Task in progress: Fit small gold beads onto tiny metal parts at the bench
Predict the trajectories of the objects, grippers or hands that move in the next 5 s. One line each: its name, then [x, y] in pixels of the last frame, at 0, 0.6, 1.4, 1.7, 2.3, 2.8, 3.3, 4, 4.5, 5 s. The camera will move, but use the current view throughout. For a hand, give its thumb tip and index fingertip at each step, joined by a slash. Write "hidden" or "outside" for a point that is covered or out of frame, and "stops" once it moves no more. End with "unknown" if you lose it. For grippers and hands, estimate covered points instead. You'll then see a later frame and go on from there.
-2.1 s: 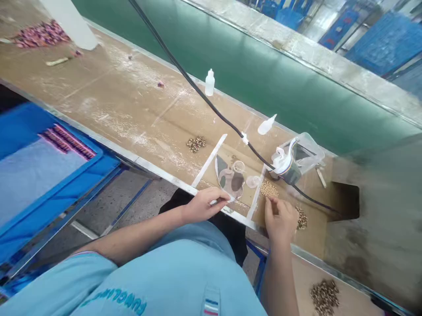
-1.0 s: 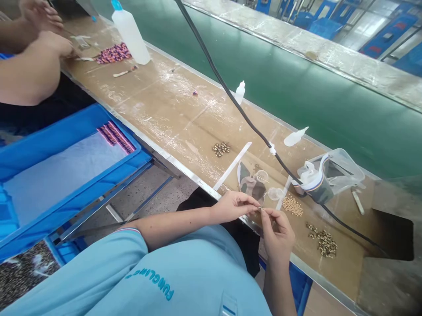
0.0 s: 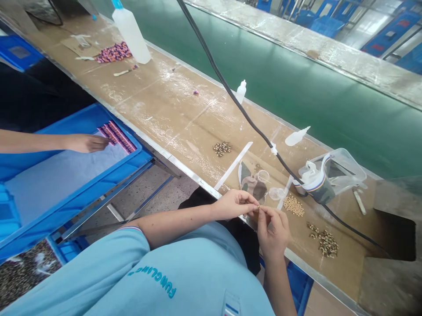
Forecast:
left hand: [262, 210]/[258, 208] [263, 211]/[257, 209] [259, 211]/[257, 212] [258, 208]/[257, 213] [256, 213]/[257, 217] [256, 213]/[257, 216] [256, 212]/[257, 214] [256, 213]/[259, 214] [220, 158]/[222, 157] [223, 160]/[225, 162]
right hand: [262, 210]/[259, 208] [263, 211]/[259, 208] [262, 211]/[259, 210] [263, 212]/[260, 210] [261, 216]/[257, 214] [262, 216]/[258, 215] [262, 215]/[258, 213] [261, 215]/[258, 212] [267, 213]/[266, 212] [274, 211]/[274, 211]

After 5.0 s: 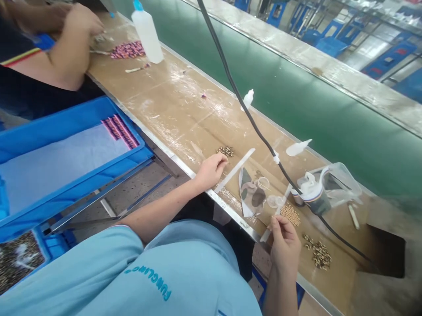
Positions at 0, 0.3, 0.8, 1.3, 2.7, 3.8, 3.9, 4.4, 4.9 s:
tiny brass metal part: hidden [257, 199] [257, 203] [257, 204] [257, 211] [256, 213] [256, 211] [257, 213] [257, 217]
left hand: [226, 164]/[228, 166] [262, 200]/[255, 200] [259, 205]/[255, 204] [259, 205]/[255, 204] [260, 212]/[256, 210] [259, 214]/[253, 211] [259, 213]/[253, 210] [259, 212]/[254, 209] [252, 217]/[254, 219]
right hand: [273, 218]/[271, 219] [274, 218]/[272, 219] [289, 211]/[285, 210] [287, 203]/[286, 206] [268, 218]/[264, 220] [261, 217]/[256, 217] [261, 217]/[256, 215] [262, 222]/[260, 215] [259, 223]/[257, 221]

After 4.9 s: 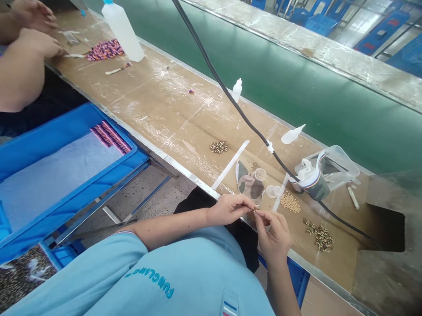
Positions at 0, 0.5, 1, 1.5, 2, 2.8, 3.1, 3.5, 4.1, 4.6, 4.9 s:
tiny brass metal part: [255, 209] [257, 210] [302, 222] hidden hidden hidden hidden hidden hidden hidden hidden
left hand: [250, 209]/[253, 211] [253, 212]/[257, 206] [252, 211]/[255, 209] [253, 211]/[254, 210] [262, 209]/[260, 209] [254, 210]/[255, 214] [255, 212]/[256, 213] [257, 213]/[255, 212] [255, 210]/[254, 213] stops
right hand: [258, 214]/[256, 213] [262, 215]/[259, 216] [306, 221]/[303, 224] [293, 211]/[290, 212] [266, 210]/[263, 211] [259, 214]/[255, 210] stops

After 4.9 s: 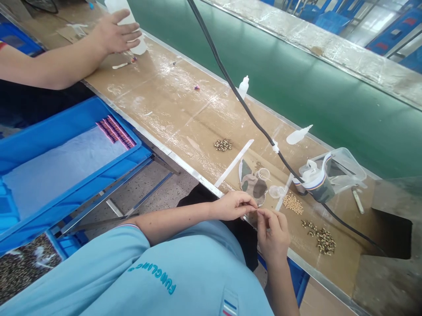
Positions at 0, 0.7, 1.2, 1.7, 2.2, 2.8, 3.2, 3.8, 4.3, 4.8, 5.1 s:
left hand: [254, 210]/[256, 212] [254, 210]/[256, 213] [255, 210]/[258, 210] [228, 159]/[233, 160] [229, 158]/[234, 151] [227, 163]/[226, 165] [230, 161]/[229, 165] [251, 190]/[246, 188] [254, 192]/[256, 194] [256, 195]/[254, 192] [256, 195]/[252, 192]
right hand: [260, 214]/[256, 211] [259, 213]/[257, 212] [260, 213]/[258, 213] [272, 211]/[271, 208] [275, 210]/[276, 210] [277, 210]/[276, 208] [280, 209]/[279, 207] [289, 199]/[287, 201] [286, 192]/[286, 195] stops

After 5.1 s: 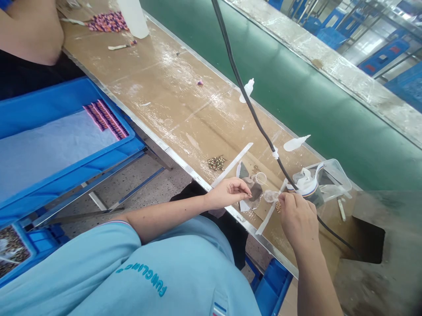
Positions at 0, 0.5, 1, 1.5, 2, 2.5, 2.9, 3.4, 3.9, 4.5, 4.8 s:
tiny brass metal part: [251, 196] [251, 196] [253, 201] [252, 203] [252, 204] [252, 205] [252, 208] [252, 209] [298, 228] hidden hidden
left hand: [253, 199]/[249, 195] [254, 200]/[250, 196] [256, 204]/[251, 199] [255, 204]/[249, 200] [255, 204]/[249, 201] [255, 205]/[249, 201] [254, 208]/[249, 206] [255, 214]/[252, 208] stops
right hand: [281, 198]/[279, 202] [282, 198]/[280, 201] [265, 207]/[262, 209] [257, 206]/[255, 208] [256, 207]/[253, 208] [255, 210]/[256, 210] [254, 213]/[253, 212] [255, 214]/[253, 214] [303, 231]/[300, 232] [290, 219]/[288, 220] [290, 219]/[288, 221]

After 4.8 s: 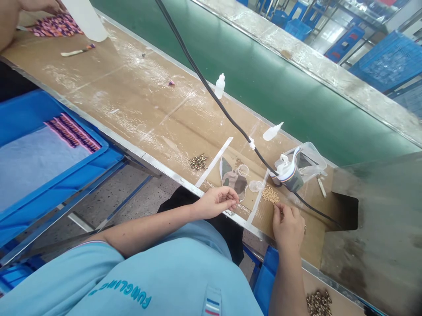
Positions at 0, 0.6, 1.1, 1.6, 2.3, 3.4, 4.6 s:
right hand: [276, 205]/[275, 207] [245, 203]/[242, 204] [241, 205]/[240, 202] [241, 207]/[239, 205] stops

